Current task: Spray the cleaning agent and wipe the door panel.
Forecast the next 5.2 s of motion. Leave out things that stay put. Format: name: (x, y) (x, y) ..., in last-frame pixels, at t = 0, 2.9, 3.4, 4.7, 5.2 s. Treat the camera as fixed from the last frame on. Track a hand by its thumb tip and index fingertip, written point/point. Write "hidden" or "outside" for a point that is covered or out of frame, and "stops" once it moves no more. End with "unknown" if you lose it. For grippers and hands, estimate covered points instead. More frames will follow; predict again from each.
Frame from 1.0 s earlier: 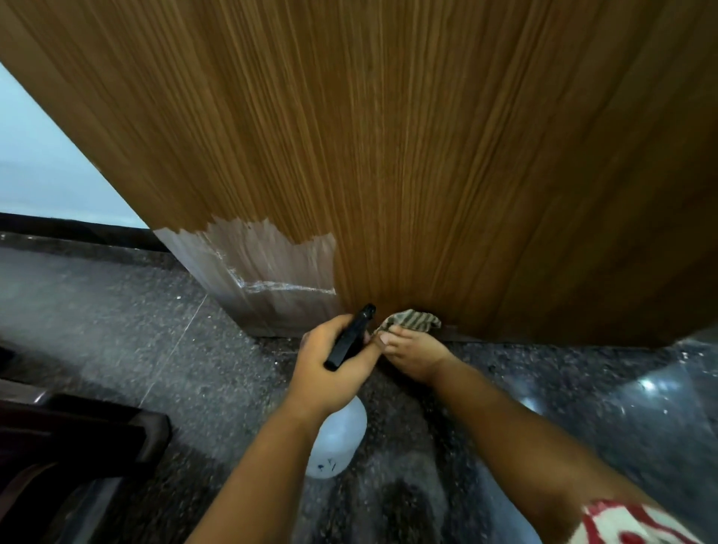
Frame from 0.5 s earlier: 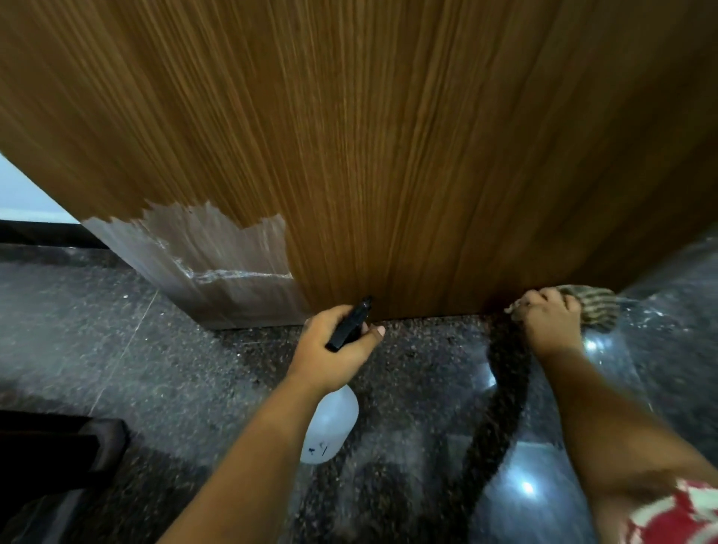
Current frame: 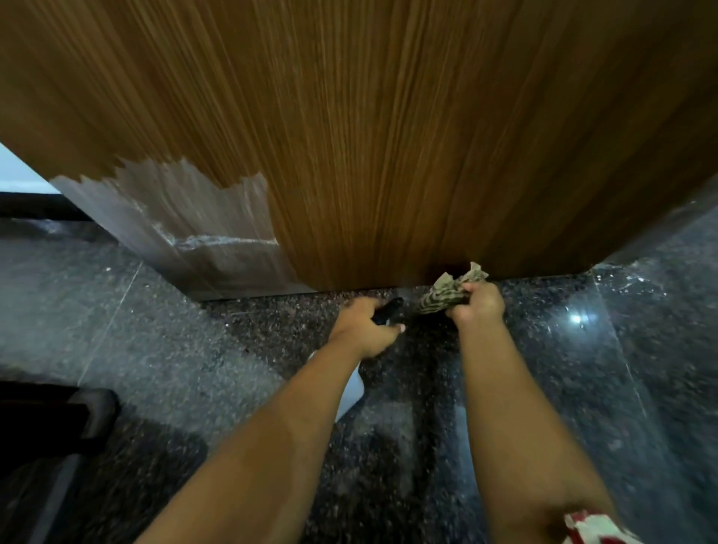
white spray bottle with black nozzle: (352, 379) (335, 350) (246, 390) (161, 373) (146, 370)
beige checkered cloth: (451, 290) (489, 203) (361, 226) (282, 273) (219, 237)
left hand: (404, 324)/(389, 317) (376, 283)/(366, 285) (263, 319)/(258, 317) (189, 288)/(176, 298) (164, 286)/(151, 295)
right hand: (458, 293)/(460, 284) (447, 225)/(513, 193) (340, 247)/(321, 218) (264, 300)/(243, 288) (195, 267)/(165, 248)

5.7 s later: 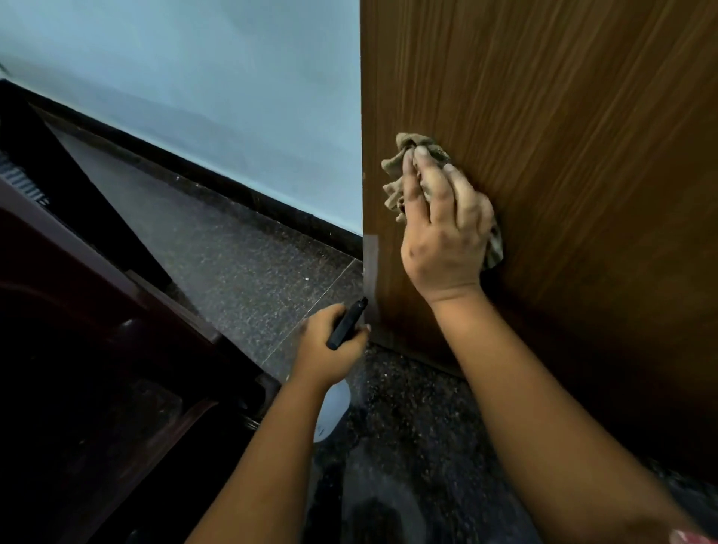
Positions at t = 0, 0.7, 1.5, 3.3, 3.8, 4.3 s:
white spray bottle with black nozzle: (334, 393) (325, 400) (390, 466) (391, 444) (366, 454) (356, 444)
beige checkered cloth: (432, 185) (416, 351) (532, 430) hidden (444, 352) (383, 297)
left hand: (363, 328)/(350, 336) (361, 346)/(350, 348) (437, 415)/(423, 397) (435, 379)/(416, 364) (400, 380)/(400, 373) (384, 376)/(381, 374)
right hand: (406, 202)/(403, 161) (405, 374)/(386, 353) (529, 431)/(528, 386) unknown

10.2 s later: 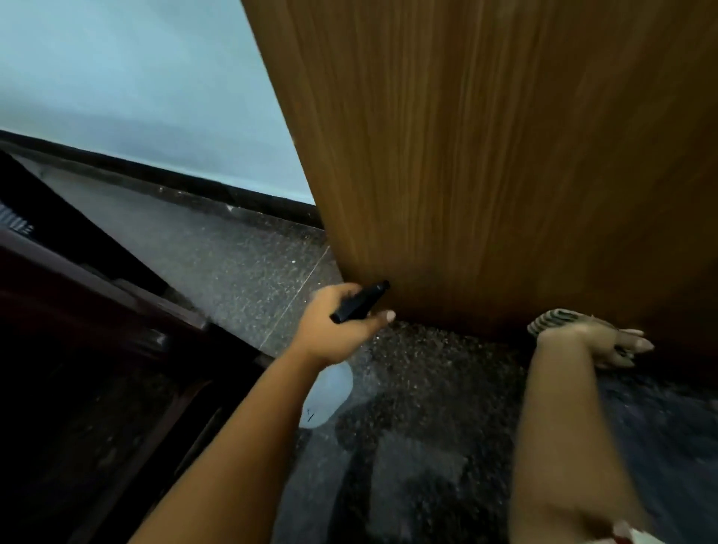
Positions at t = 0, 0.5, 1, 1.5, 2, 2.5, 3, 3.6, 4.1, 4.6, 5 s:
white spray bottle with black nozzle: (330, 377) (320, 356) (303, 353) (324, 361) (394, 385) (445, 395) (438, 375) (629, 268) hidden hidden hidden
beige checkered cloth: hidden (481, 233) (399, 85) (403, 303) (532, 334) outside (502, 365) outside hidden hidden hidden
left hand: (393, 311)/(365, 315) (368, 291)/(346, 300) (342, 289)/(325, 292) (362, 296)/(358, 289) (446, 327)/(427, 331) (506, 345)/(483, 346) (488, 336)/(481, 330) outside unknown

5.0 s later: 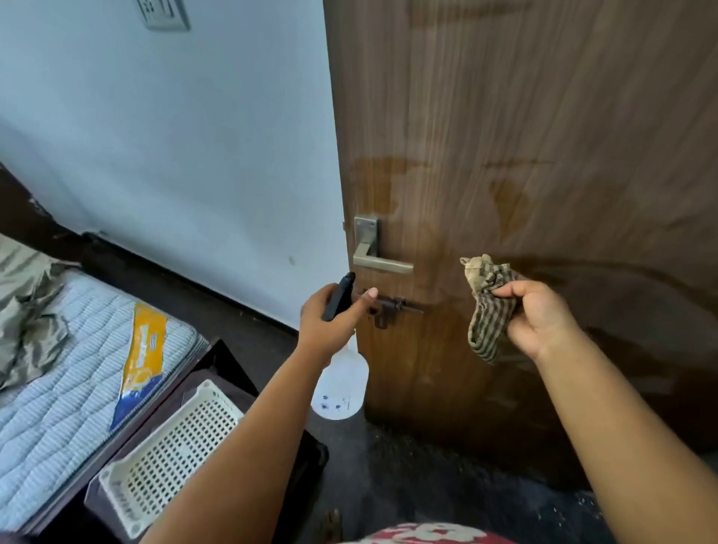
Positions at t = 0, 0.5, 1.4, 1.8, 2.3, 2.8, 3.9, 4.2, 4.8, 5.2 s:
white spray bottle with black nozzle: (340, 366) (303, 318) (279, 295) (296, 295) (305, 299) (307, 305) (308, 319) (305, 318) (268, 322) (279, 321)
beige checkered cloth: (490, 305) (390, 234) (386, 232) (407, 253) (432, 255) (418, 246) (399, 308) (376, 279) (312, 255) (350, 243)
left hand: (373, 288)/(357, 303) (350, 264)/(335, 273) (324, 248)/(314, 255) (343, 247)/(330, 254) (355, 259)/(336, 267) (356, 261)/(338, 272) (351, 273)/(337, 283) (350, 276)/(337, 284) (301, 280)/(302, 283) (322, 277)/(307, 283)
right hand: (495, 295)/(489, 269) (398, 230)/(402, 194) (379, 241)/(374, 216) (393, 258)/(385, 237) (433, 248)/(435, 227) (421, 240)/(424, 207) (405, 301)/(408, 284) (373, 277)/(402, 272) (317, 247)/(339, 253) (346, 233)/(365, 218)

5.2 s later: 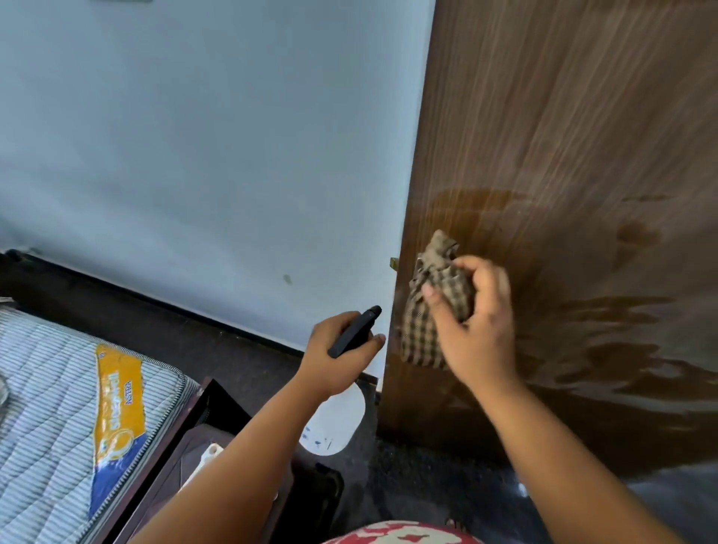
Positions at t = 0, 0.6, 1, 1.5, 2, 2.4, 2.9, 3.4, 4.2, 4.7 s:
white spray bottle with black nozzle: (335, 402) (329, 387) (304, 398) (331, 395) (365, 397) (356, 392) (355, 398) (376, 400) (373, 396) (375, 393)
beige checkered cloth: (433, 301) (459, 285) (410, 307) (480, 352) (555, 359) (423, 295) (468, 323) (500, 330) (469, 317) (496, 324)
left hand: (380, 335)/(363, 345) (381, 317)/(364, 324) (349, 330)/(335, 340) (382, 333)/(370, 337) (427, 342)/(415, 348) (402, 327)/(385, 342) (403, 328)/(398, 339) (435, 342)/(426, 342) (423, 324)/(404, 336) (419, 318)/(404, 326)
right hand: (428, 288)/(450, 267) (407, 284)/(396, 274) (386, 330)/(392, 315) (443, 355)/(443, 351) (531, 319)/(547, 303) (412, 309)/(435, 307) (456, 323)/(468, 304) (491, 326)/(499, 304) (440, 314)/(444, 289) (467, 327)/(456, 294)

